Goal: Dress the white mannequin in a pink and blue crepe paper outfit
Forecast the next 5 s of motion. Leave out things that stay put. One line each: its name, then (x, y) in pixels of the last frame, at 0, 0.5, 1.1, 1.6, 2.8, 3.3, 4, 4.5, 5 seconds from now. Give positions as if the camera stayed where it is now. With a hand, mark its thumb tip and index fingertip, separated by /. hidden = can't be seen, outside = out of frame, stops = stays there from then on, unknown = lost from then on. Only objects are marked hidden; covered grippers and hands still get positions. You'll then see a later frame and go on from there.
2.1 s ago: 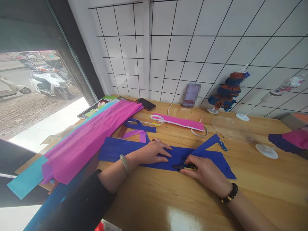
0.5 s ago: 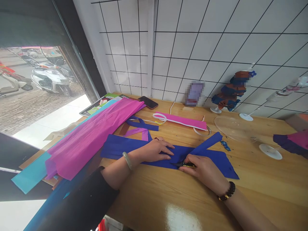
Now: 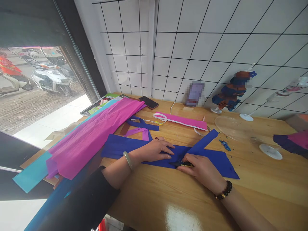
black thread snips: (182, 164) (179, 164) (178, 163) (177, 164) hidden hidden (189, 167) (187, 166) (185, 166)
long dark blue crepe paper sheet: (177, 155) (176, 155) (176, 155) (176, 155) (168, 156) (172, 157) stops
left hand: (171, 158)/(175, 157) (171, 158)/(175, 157) (170, 156)/(175, 157) (171, 156)/(175, 156) (160, 153)/(159, 143) (165, 151)/(171, 145) (168, 159)/(168, 156) stops

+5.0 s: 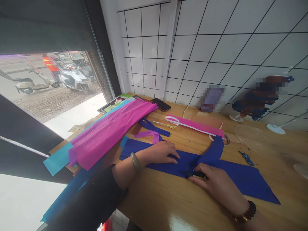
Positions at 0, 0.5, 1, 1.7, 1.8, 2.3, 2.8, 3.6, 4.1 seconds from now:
black thread snips: (197, 175) (195, 174) (194, 174) (193, 173) (192, 173) (189, 173) (186, 171) (183, 171) (182, 171)
right hand: (191, 176)/(196, 176) (190, 176)/(195, 175) (189, 177)/(195, 176) (187, 175)/(193, 175) (186, 175)/(192, 175) (184, 174)/(191, 175) (181, 174)/(188, 175) (179, 174)/(185, 175) (178, 173)/(183, 174)

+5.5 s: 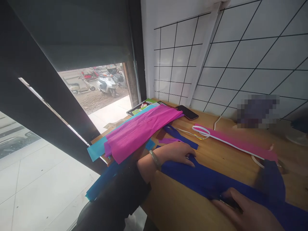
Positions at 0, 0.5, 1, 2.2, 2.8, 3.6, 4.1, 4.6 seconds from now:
black thread snips: (226, 200) hidden hidden (236, 212) (230, 208) (230, 208) (226, 206) (226, 207)
long dark blue crepe paper sheet: (231, 184) (244, 198) (256, 202) (248, 196) (247, 194) stops
left hand: (197, 169)/(197, 159) (197, 172)/(196, 163) (205, 178)/(205, 170) (202, 189)/(209, 176) (204, 186)/(205, 178) stops

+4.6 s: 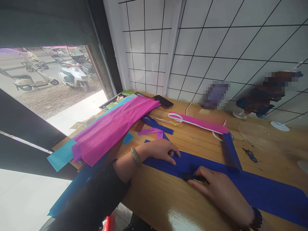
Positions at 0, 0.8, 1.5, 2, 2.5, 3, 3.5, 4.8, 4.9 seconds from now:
black thread snips: (195, 178) (193, 176) (192, 175) (191, 175) (188, 173) (188, 174) (188, 174) (185, 172) (184, 172)
left hand: (177, 167)/(180, 158) (175, 167)/(176, 160) (175, 167)/(177, 160) (177, 166)/(176, 161) (176, 166)/(175, 161) (176, 166)/(176, 160) (176, 167)/(176, 160) (167, 160)/(171, 154) (168, 160)/(172, 155)
right hand: (191, 180)/(197, 180) (188, 178)/(194, 178) (188, 177)/(194, 179) (188, 177)/(195, 179) (183, 176)/(191, 176) (183, 176)/(191, 177) (183, 176)/(191, 177) (180, 175)/(187, 176) (180, 174)/(187, 175)

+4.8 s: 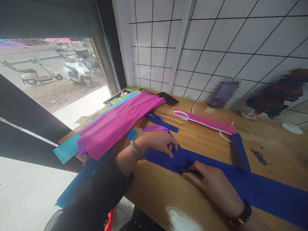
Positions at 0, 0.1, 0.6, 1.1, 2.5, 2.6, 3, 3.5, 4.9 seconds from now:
black thread snips: (190, 171) (189, 170) (185, 169) (185, 169) (183, 169) (182, 169) (182, 168) (179, 168) (176, 167)
right hand: (185, 173)/(191, 174) (185, 173)/(191, 174) (181, 171)/(187, 172) (181, 171)/(188, 173) (179, 171)/(185, 171) (178, 171)/(185, 171) (177, 170)/(185, 172) (175, 170)/(182, 170) (172, 169)/(179, 171)

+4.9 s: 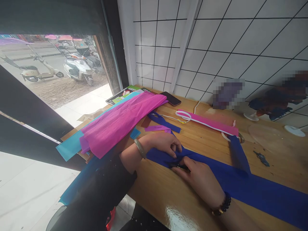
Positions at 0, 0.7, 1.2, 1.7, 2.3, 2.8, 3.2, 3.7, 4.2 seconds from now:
black thread snips: (179, 166) (177, 166) (175, 165) (174, 165) (173, 164) (172, 163) (170, 162) (167, 163) (165, 162)
long dark blue crepe paper sheet: (216, 167) (216, 170) (216, 171) (216, 171) (215, 172) (215, 173) stops
right hand: (174, 168)/(182, 170) (172, 168)/(179, 168) (170, 167)/(177, 167) (169, 166)/(177, 168) (167, 166)/(174, 166) (166, 165)/(173, 164) (164, 164)/(171, 163) (161, 163)/(169, 162) (160, 163)/(168, 162)

